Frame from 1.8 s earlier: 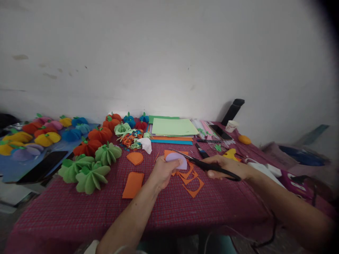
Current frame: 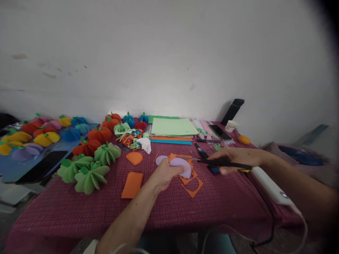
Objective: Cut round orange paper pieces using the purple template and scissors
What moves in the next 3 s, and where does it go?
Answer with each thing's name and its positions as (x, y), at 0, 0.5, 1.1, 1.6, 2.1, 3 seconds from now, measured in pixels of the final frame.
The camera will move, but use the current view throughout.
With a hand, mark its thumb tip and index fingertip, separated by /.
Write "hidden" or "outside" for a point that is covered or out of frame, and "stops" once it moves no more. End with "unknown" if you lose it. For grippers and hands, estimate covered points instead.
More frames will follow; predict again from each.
black-handled scissors: (216, 162) (223, 150) (193, 151) (188, 156) (186, 156) (187, 148)
purple template with orange paper: (182, 166) (182, 166) (182, 167) (183, 170) (183, 169) (172, 157)
left hand: (189, 170)/(187, 166) (189, 170)/(187, 166) (188, 171)/(187, 168) (189, 174)/(188, 171) (190, 174)/(188, 171) (176, 153)/(175, 151)
right hand: (221, 173)/(208, 170) (220, 164)/(213, 157) (191, 166)/(189, 153) (184, 168)/(183, 156) (185, 168)/(183, 157) (176, 157)/(182, 145)

